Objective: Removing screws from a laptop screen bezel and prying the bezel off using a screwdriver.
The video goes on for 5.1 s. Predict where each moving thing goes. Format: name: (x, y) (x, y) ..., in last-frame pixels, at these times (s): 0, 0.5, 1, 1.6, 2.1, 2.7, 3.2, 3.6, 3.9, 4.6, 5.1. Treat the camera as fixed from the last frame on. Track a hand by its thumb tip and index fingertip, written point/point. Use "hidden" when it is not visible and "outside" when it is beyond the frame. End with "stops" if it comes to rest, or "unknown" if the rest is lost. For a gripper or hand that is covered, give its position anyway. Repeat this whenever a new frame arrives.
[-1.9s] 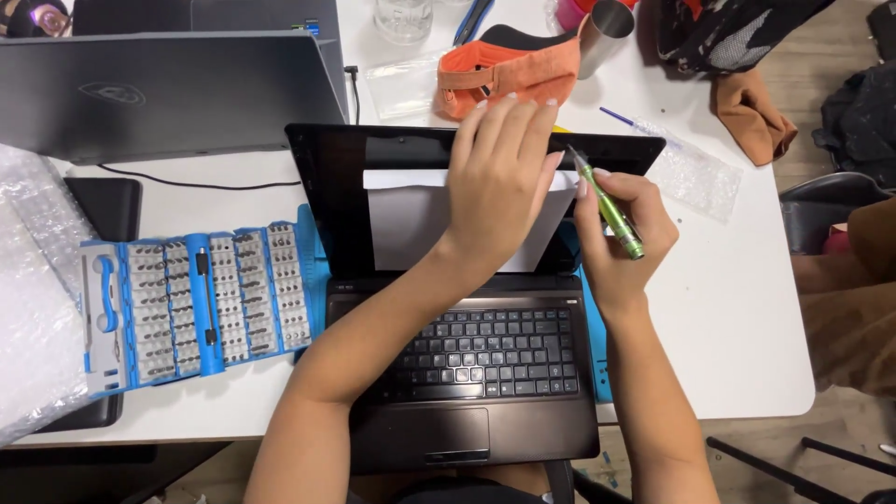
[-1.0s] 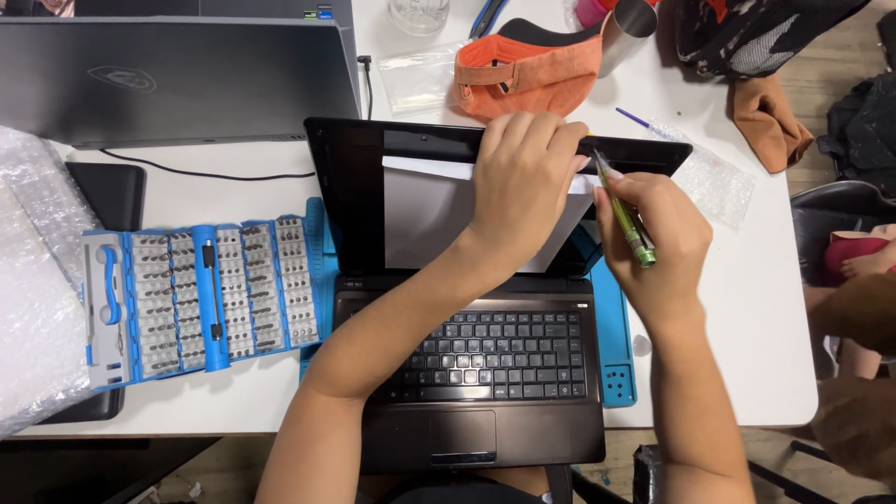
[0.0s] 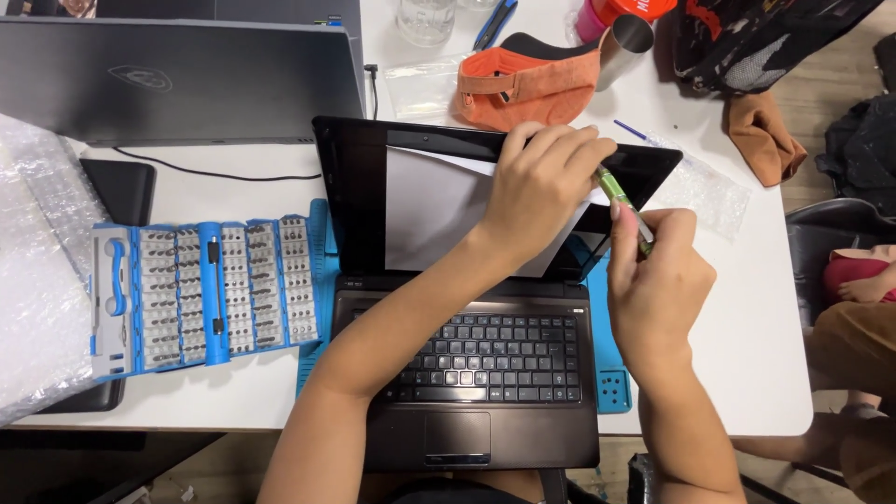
left hand: (597, 152)/(608, 145) (607, 169)/(612, 164) (607, 162)/(620, 154) (616, 174)/(619, 166) (613, 176)/(615, 168) (614, 178)/(616, 169) (608, 175)/(616, 168) (610, 179)/(620, 168) (611, 175)/(617, 165) (612, 182)/(621, 161) (603, 170)/(607, 170)
right hand: (623, 206)/(644, 227) (617, 209)/(626, 218) (628, 212)/(636, 218) (624, 214)/(640, 215) (612, 223)/(647, 224) (630, 210)/(647, 217) (618, 211)/(662, 205) (631, 213)/(639, 201) (624, 215)/(651, 209) (634, 216)/(640, 212) (627, 216)/(649, 217)

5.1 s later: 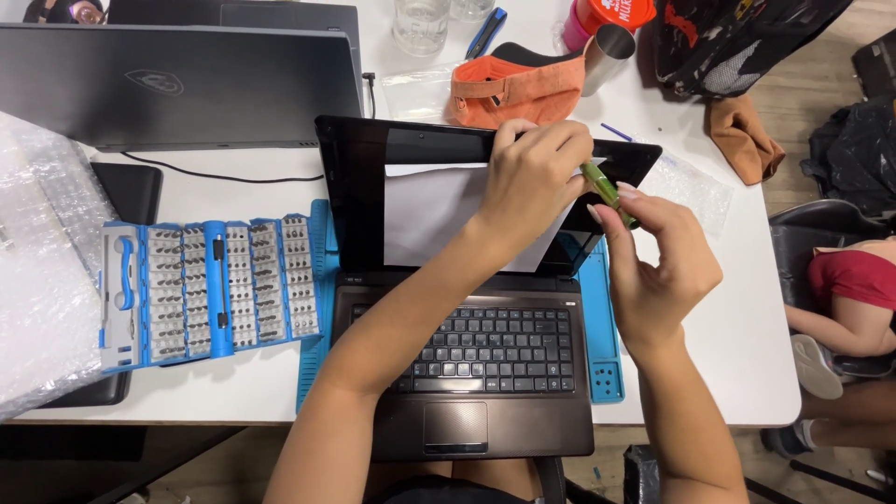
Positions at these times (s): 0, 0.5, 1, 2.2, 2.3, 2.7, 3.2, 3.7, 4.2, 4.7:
green precision screwdriver: (605, 189) (616, 187) (607, 191) (623, 190) (623, 192) (626, 193) (670, 222) (713, 309) (713, 322) (711, 319)
left hand: (583, 163)/(586, 161) (591, 167)/(588, 162) (553, 150)/(594, 131) (581, 147)/(583, 144) (580, 147)/(583, 144) (576, 149)/(582, 145) (598, 148)/(582, 150) (600, 275)/(602, 289) (593, 266)/(599, 288) (493, 127)/(484, 130)
right hand: (601, 197)/(620, 196) (607, 203)/(643, 194) (615, 201)/(626, 196) (629, 194)/(628, 201) (630, 197)/(628, 202) (632, 199)/(630, 205) (682, 236)/(687, 248) (720, 315)/(723, 319) (723, 329)/(731, 333) (728, 325)/(731, 322)

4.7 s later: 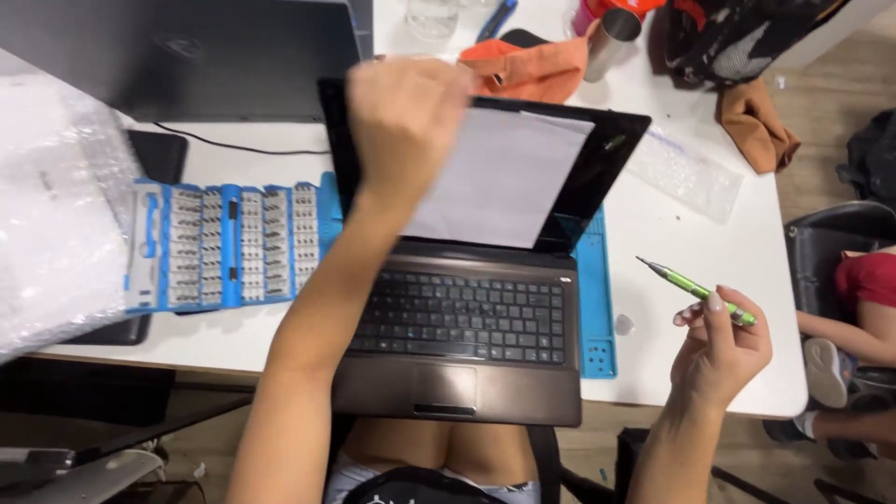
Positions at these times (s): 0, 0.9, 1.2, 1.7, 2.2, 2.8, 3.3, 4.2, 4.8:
green precision screwdriver: (696, 290) (416, 139) (410, 135) (394, 124) (378, 115) (378, 115) (366, 94) (373, 97) (375, 103)
left hand: (474, 83)/(466, 86) (409, 106)/(395, 75) (407, 101)/(390, 69) (407, 101)/(390, 69) (391, 85)/(388, 77) (398, 94)/(393, 89) (403, 106)/(399, 93) stops
right hand: (712, 295)/(716, 293) (411, 153)/(420, 142) (403, 149)/(416, 141) (385, 140)/(390, 137) (378, 129)/(373, 123) (366, 134)/(379, 124) (368, 132)/(358, 134) (387, 132)/(362, 138) (377, 145)/(372, 143)

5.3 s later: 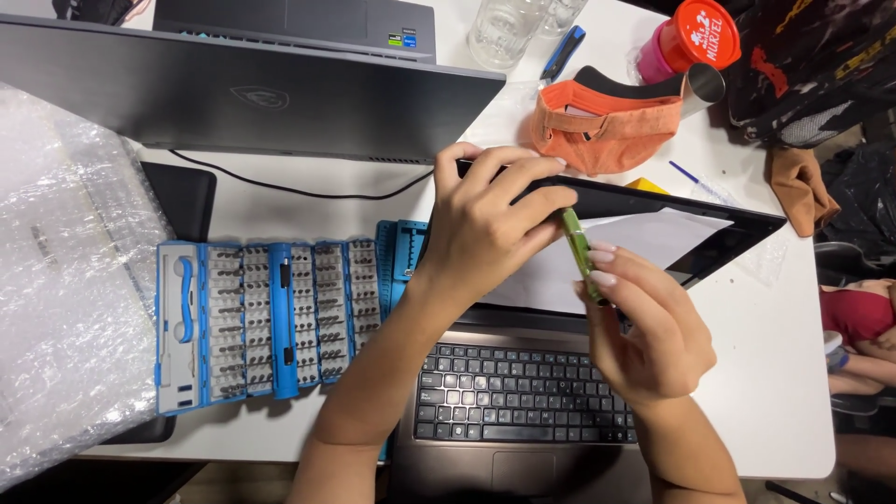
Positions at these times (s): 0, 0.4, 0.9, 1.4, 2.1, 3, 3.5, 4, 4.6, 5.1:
green precision screwdriver: (580, 248) (599, 244) (583, 246) (577, 235) (579, 226) (580, 240) (579, 231) (569, 235) (572, 233) (578, 228)
left hand: (570, 203)/(569, 198) (575, 200)/(572, 202) (588, 218)/(583, 215) (577, 202)/(570, 212) (568, 210)/(569, 177) (546, 200)/(543, 156) (549, 195)/(543, 163) (564, 191)/(567, 189) (543, 191)/(546, 174) (544, 182)/(548, 200)
right hand: (581, 274)/(591, 277) (588, 269)/(627, 262) (577, 265)/(586, 266) (569, 261)/(578, 268) (577, 261)/(576, 267) (569, 267)/(588, 271) (600, 269)/(572, 273) (582, 268)/(580, 236) (575, 253)/(581, 228) (586, 247)/(608, 250)

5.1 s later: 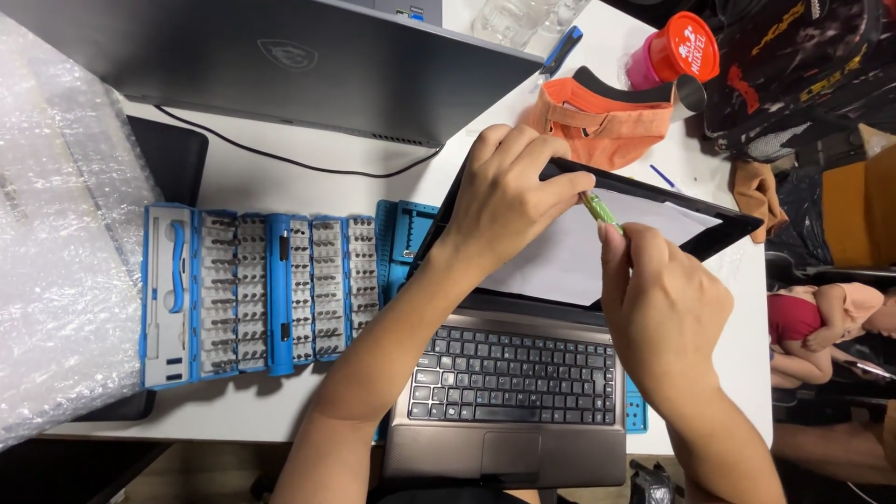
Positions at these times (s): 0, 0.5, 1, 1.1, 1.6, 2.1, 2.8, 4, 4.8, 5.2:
green precision screwdriver: (602, 214) (615, 228) (613, 222) (613, 223) (600, 216) (604, 220) (600, 212) (609, 220) stops
left hand: (579, 167)/(582, 185) (574, 181)/(592, 162) (533, 165)/(587, 154) (530, 163)/(584, 154) (555, 165)/(580, 165) (566, 191)/(574, 168) (571, 191)/(574, 165) stops
right hand: (611, 232)/(628, 237) (597, 234)/(637, 212) (610, 227)/(628, 227) (608, 226)/(624, 221) (607, 230)/(626, 220) (609, 224)/(616, 215) (615, 217)/(612, 217) (611, 217)/(618, 216) (601, 216)/(616, 208) (600, 224)/(618, 224)

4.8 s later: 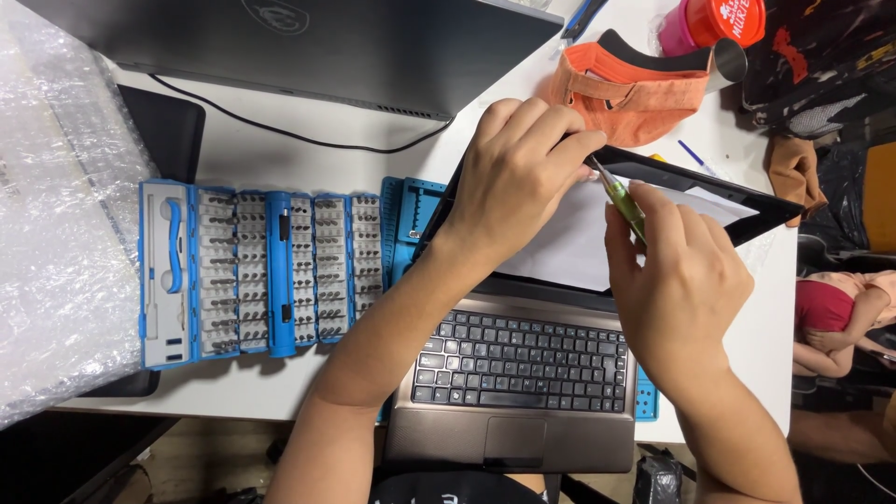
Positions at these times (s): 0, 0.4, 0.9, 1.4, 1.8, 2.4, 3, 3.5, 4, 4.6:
green precision screwdriver: (626, 209) (628, 210) (627, 212) (626, 212) (632, 216) (623, 231) (629, 219) (655, 220) (707, 207) (678, 231)
left hand: (592, 170)/(593, 146) (591, 170)/(596, 145) (588, 168)/(599, 145) (590, 171)/(597, 145) (593, 169)/(595, 147) (581, 134)/(608, 155) (589, 137)/(595, 156) (618, 159)/(616, 158) (624, 147)/(618, 163) (601, 143)/(596, 158)
right hand: (620, 200)/(636, 192) (617, 210)/(638, 210) (618, 208)/(636, 203) (616, 205)/(632, 194) (638, 205)/(648, 184) (602, 214)/(618, 214) (625, 237)/(657, 249) (625, 227)/(673, 237) (683, 273)/(659, 234) (647, 268)/(658, 244)

